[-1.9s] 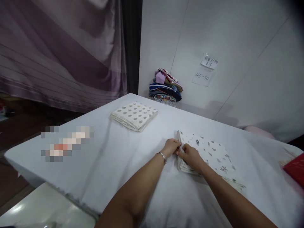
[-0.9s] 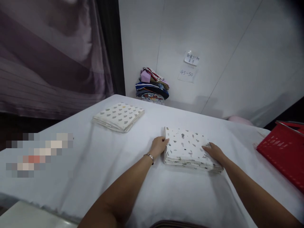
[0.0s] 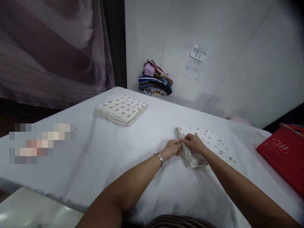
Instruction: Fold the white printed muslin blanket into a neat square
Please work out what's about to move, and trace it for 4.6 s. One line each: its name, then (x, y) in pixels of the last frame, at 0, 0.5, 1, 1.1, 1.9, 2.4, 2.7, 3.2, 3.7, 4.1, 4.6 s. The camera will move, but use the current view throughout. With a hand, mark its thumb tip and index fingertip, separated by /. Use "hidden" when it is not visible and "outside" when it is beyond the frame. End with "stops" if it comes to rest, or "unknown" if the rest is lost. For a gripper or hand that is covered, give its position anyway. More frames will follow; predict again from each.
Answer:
left hand: (182, 145)/(183, 142) (182, 144)/(183, 140) (183, 145)/(184, 142) (182, 145)/(184, 142) (183, 146)/(185, 143) (182, 146)/(184, 142) (181, 141)/(182, 142) stops

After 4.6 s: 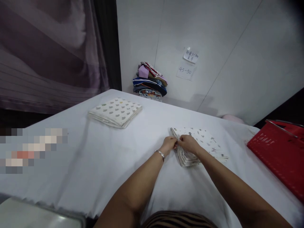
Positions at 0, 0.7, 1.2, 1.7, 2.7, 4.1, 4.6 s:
white muslin blanket with small animal and leaf prints: (196, 146) (197, 146) (197, 146) (195, 146) (194, 146) (203, 146) (201, 144)
left hand: (177, 141)/(177, 142) (178, 140)/(178, 142) (179, 139)/(178, 142) (180, 141)/(179, 142) (178, 141)/(178, 143) (188, 153)/(185, 155) (188, 153)/(186, 155)
right hand: (180, 142)/(180, 144) (182, 140)/(181, 143) (182, 140)/(180, 140) (185, 133)/(186, 128) (205, 141)/(206, 135) (191, 154)/(189, 157) (188, 162)/(188, 158)

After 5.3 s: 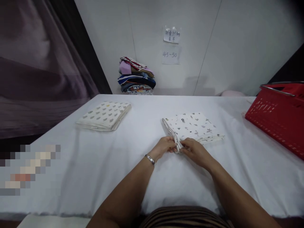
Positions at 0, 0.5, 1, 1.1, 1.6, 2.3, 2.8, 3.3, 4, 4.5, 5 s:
left hand: (178, 144)/(178, 143) (178, 145)/(177, 143) (176, 145)/(178, 145) (176, 145)/(178, 144) (171, 135)/(173, 134) (171, 122)/(168, 123) (169, 123)/(167, 123) (169, 121)/(167, 122) (167, 127)/(167, 124) (164, 131)/(172, 129) (163, 131)/(166, 132)
right hand: (182, 149)/(179, 149) (183, 148)/(179, 146) (179, 151)/(178, 147) (179, 150)/(178, 147) (183, 149)/(178, 144) (180, 150)/(176, 148) (180, 150)/(175, 149) (182, 150)/(176, 146) (183, 144)/(180, 140) (184, 143)/(181, 140) (182, 145)/(179, 142)

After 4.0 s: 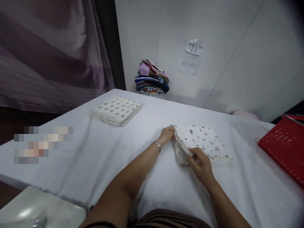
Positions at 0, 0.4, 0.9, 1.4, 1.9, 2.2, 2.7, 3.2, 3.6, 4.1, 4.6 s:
white muslin blanket with small animal and leaf prints: (200, 144) (199, 143) (198, 143) (197, 142) (198, 143) (198, 143) (198, 140) (197, 140) (198, 139) (192, 141) (201, 145)
left hand: (175, 135)/(176, 132) (172, 138)/(179, 138) (170, 137)/(173, 139) unknown
right hand: (191, 156)/(188, 152) (191, 156)/(189, 152) (188, 157)/(186, 153) (184, 159)/(179, 156) (184, 160)/(179, 157) (183, 160)/(179, 159) (182, 160)/(180, 160) (181, 160)/(180, 159) (182, 161)/(178, 157) (220, 146)/(221, 149) (223, 148)/(225, 148)

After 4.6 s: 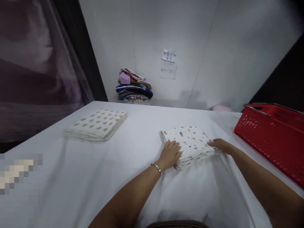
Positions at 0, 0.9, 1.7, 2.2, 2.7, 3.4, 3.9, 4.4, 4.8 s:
left hand: (180, 152)/(182, 150) (161, 134)/(161, 133) (163, 136)/(165, 135) (165, 136)/(165, 138) (163, 135)/(164, 136) (162, 134)/(164, 136) (166, 136)/(163, 139) (169, 142)/(166, 143) (174, 150)/(172, 151)
right hand: (208, 142)/(210, 141) (164, 139)/(166, 137) (166, 136)/(167, 136) (179, 130)/(178, 126) (181, 131)/(182, 127) (189, 129)/(191, 126) (187, 132)/(188, 127) (196, 142)/(196, 137) (194, 143)/(194, 139)

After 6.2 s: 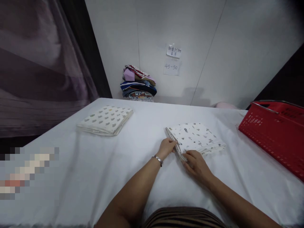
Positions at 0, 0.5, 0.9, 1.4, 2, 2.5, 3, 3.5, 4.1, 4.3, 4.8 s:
left hand: (177, 141)/(175, 145) (178, 144)/(176, 144) (179, 142)/(177, 143) (171, 140)/(171, 141) (178, 143)/(177, 145) (174, 142)/(173, 145) (181, 146)/(181, 148) stops
right hand: (185, 162)/(182, 156) (185, 152)/(183, 154) (179, 149)/(180, 146) (185, 146)/(183, 145) (183, 148)/(182, 148) (186, 144)/(184, 143) (184, 145)/(182, 144) (185, 145)/(183, 144) (186, 148)/(182, 144) (188, 145)/(185, 142) (190, 154)/(183, 142)

